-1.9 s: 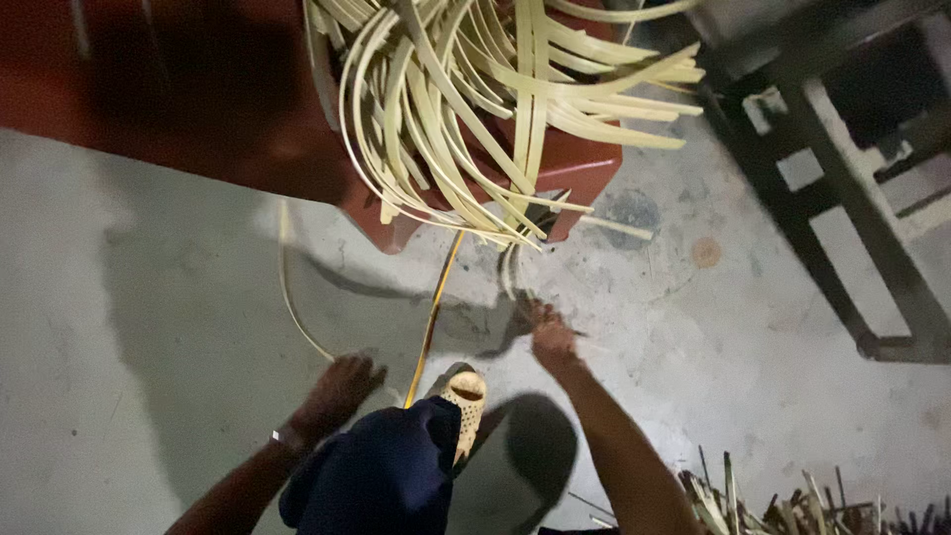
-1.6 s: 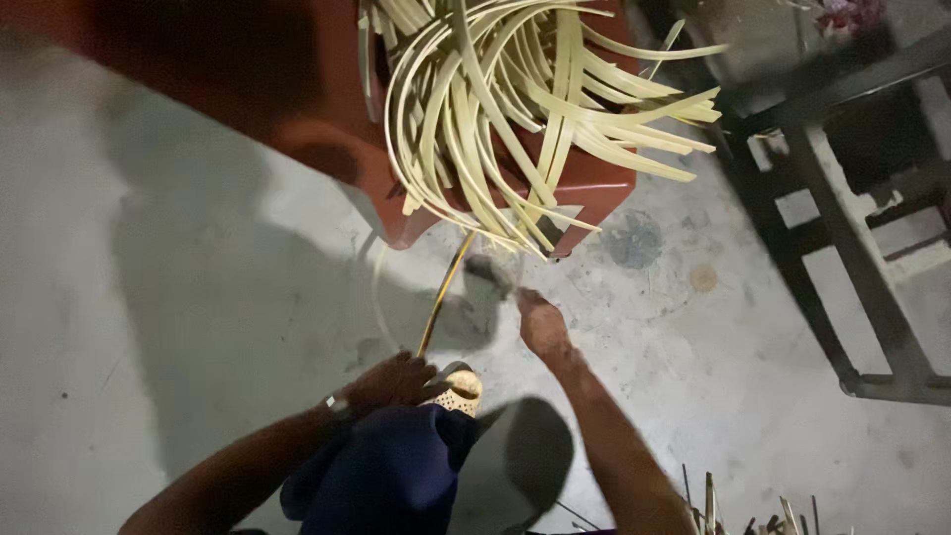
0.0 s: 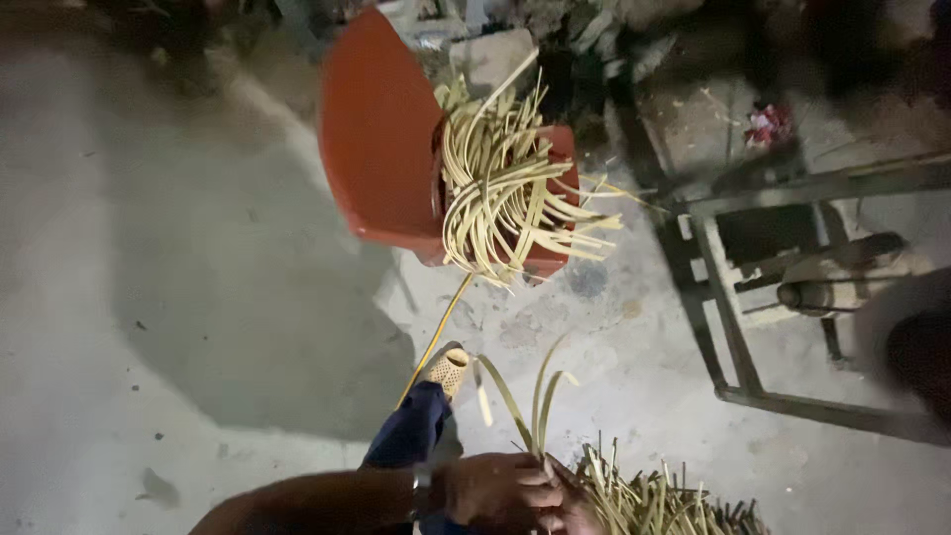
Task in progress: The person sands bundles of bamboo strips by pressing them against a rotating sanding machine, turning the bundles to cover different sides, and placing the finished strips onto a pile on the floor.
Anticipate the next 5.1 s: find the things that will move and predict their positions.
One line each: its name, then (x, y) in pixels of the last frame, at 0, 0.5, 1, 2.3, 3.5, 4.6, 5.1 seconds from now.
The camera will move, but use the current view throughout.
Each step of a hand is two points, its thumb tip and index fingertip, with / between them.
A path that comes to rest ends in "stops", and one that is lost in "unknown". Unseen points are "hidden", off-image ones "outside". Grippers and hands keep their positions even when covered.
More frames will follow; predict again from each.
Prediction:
bundle of curved bamboo strips: (533, 421) (487, 414) (343, 445) (288, 448) (406, 144) outside (780, 169)
left hand: outside/(550, 521) (475, 439)/(473, 411) (399, 449)/(407, 457) (352, 434)/(371, 445) (424, 236)/(453, 232) outside outside/(829, 23)
right hand: (555, 459)/(537, 466) (511, 521)/(503, 496) (500, 340)/(511, 329) (431, 215)/(465, 217) (437, 280)/(449, 233) (567, 314)/(631, 232) (741, 458)/(744, 425)

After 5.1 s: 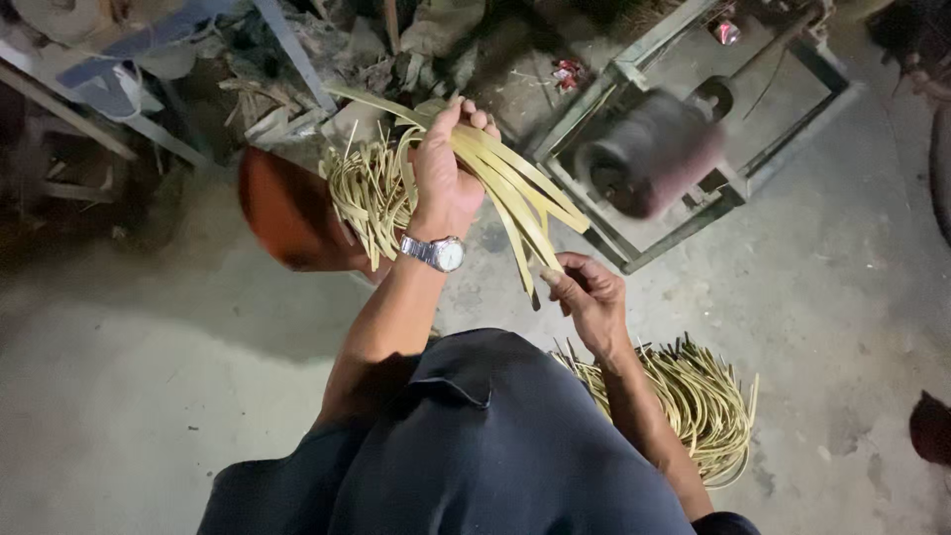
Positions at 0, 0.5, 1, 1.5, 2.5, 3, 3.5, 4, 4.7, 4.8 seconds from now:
bundle of curved bamboo strips: (483, 160) (520, 160) (503, 140) (483, 93) (524, 82) (634, 68) (661, 132) stops
left hand: (454, 101)/(460, 111) (506, 91)/(512, 99) (501, 76)/(516, 75) (480, 27)/(487, 14) (555, 118)/(567, 106) (621, 120)/(633, 92) (521, 255)/(519, 248) (506, 260)/(510, 261) stops
right hand: (549, 275)/(549, 262) (530, 267)/(588, 169) (631, 227)/(603, 187) (566, 186)/(528, 165) (529, 200)/(530, 175) (638, 157)/(627, 164) (665, 156)/(673, 181) (675, 161)/(689, 177) (673, 166)/(680, 183) (672, 167)/(679, 184)

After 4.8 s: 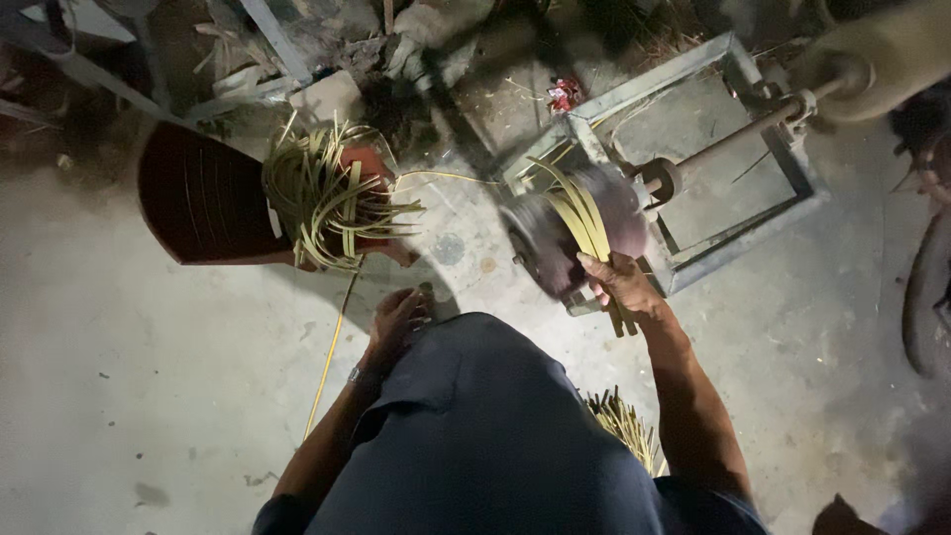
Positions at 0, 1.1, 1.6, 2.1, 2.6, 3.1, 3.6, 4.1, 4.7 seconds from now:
bundle of curved bamboo strips: (584, 220) (578, 228) (604, 217) (562, 168) (565, 178) (564, 187) (572, 188) (581, 195) (654, 168)
left hand: (415, 294)/(424, 291) (416, 295)/(421, 294) (417, 298)/(426, 299) (426, 288)/(429, 282) (429, 264)/(431, 272) (425, 262)/(430, 252) (423, 252)/(424, 246) (428, 254)/(431, 244) (422, 251)/(423, 252)
right hand: (584, 260)/(590, 276) (579, 270)/(581, 278) (601, 247)/(600, 265) (562, 246)/(546, 261) (568, 256)/(546, 260) (564, 269)/(536, 273) (568, 275)/(542, 277) (576, 290)/(550, 296) (642, 255)/(662, 255)

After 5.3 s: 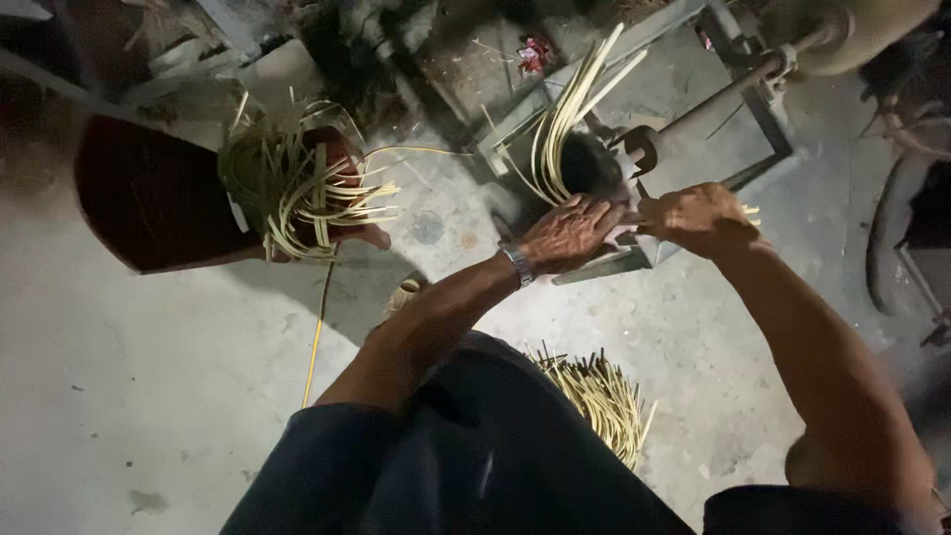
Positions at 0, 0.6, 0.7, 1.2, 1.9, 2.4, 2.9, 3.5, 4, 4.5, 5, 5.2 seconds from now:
bundle of curved bamboo strips: (553, 178) (532, 200) (537, 206) (553, 260) (741, 243) (549, 90) (580, 76) (589, 93) (593, 102) (611, 95) (607, 98) (599, 102)
left hand: (616, 253)/(627, 207) (585, 246)/(600, 241) (560, 246)/(567, 245) (610, 304)/(608, 286) (720, 285)/(717, 283) outside/(566, 19) (547, 56)/(583, 81) (452, 186)/(460, 184) (485, 189)/(489, 187) stops
right hand: (653, 225)/(647, 215) (631, 252)/(643, 245) (639, 268)/(645, 250) (688, 297)/(689, 274) (748, 272)/(782, 232) (525, 229)/(534, 206) (566, 178)/(553, 191) (596, 138)/(586, 165) (593, 142)/(591, 162) (623, 127)/(616, 155) (619, 132)/(613, 158) (612, 140)/(607, 165)

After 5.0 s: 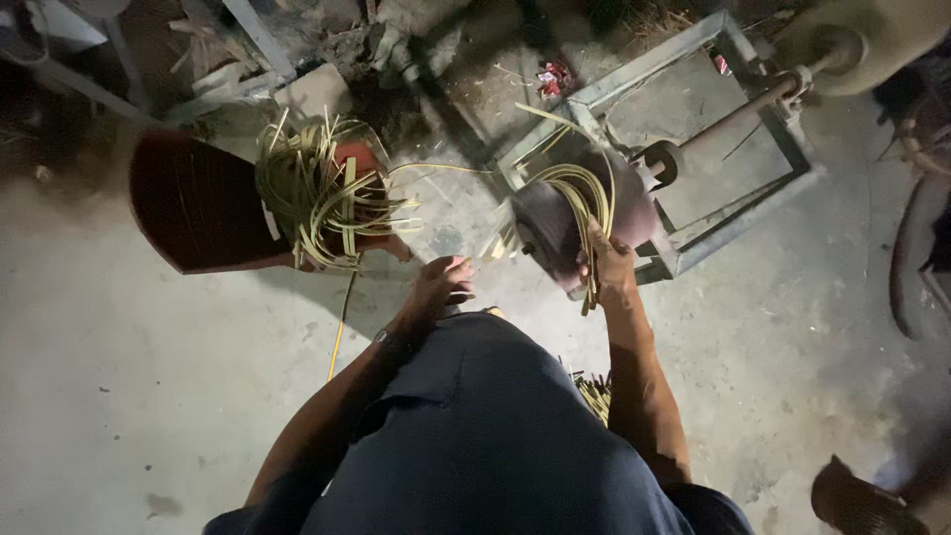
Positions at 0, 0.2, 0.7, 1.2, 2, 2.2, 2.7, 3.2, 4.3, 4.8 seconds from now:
bundle of curved bamboo strips: (582, 187) (575, 190) (606, 182) (576, 165) (578, 190) (576, 194) (557, 212) (555, 216) (556, 161) (656, 232)
left hand: (463, 262)/(464, 262) (464, 264)/(466, 261) (460, 271)/(462, 264) (463, 279)/(465, 273) (456, 283)/(455, 276) (458, 283)/(457, 278) (476, 282)/(469, 269) (471, 281)/(463, 270) (429, 240)/(434, 227) (425, 239)/(429, 226)
right hand: (593, 220)/(587, 243) (586, 226)/(581, 249) (612, 216)/(608, 235) (602, 210)/(605, 211) (633, 211)/(654, 215) (624, 220)/(638, 210) (609, 244)/(618, 239) (616, 248)/(613, 232) (563, 230)/(546, 238) (634, 325)/(612, 323)

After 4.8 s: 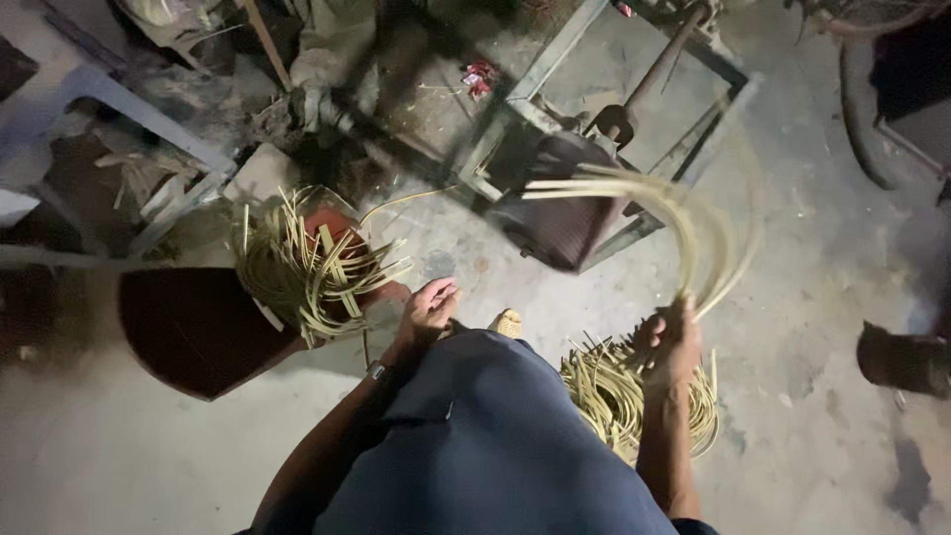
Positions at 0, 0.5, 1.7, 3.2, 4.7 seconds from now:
bundle of curved bamboo strips: (676, 208) (564, 186) (501, 166) (600, 285) (499, 161)
left hand: (456, 295)/(452, 280) (534, 284)/(537, 250) (413, 293)/(420, 269) (559, 337)/(669, 187) (477, 223)/(462, 192)
right hand: (692, 301)/(670, 307) (643, 253)/(649, 239) (537, 272)/(541, 279) (665, 356)/(666, 336) (513, 214)/(504, 223)

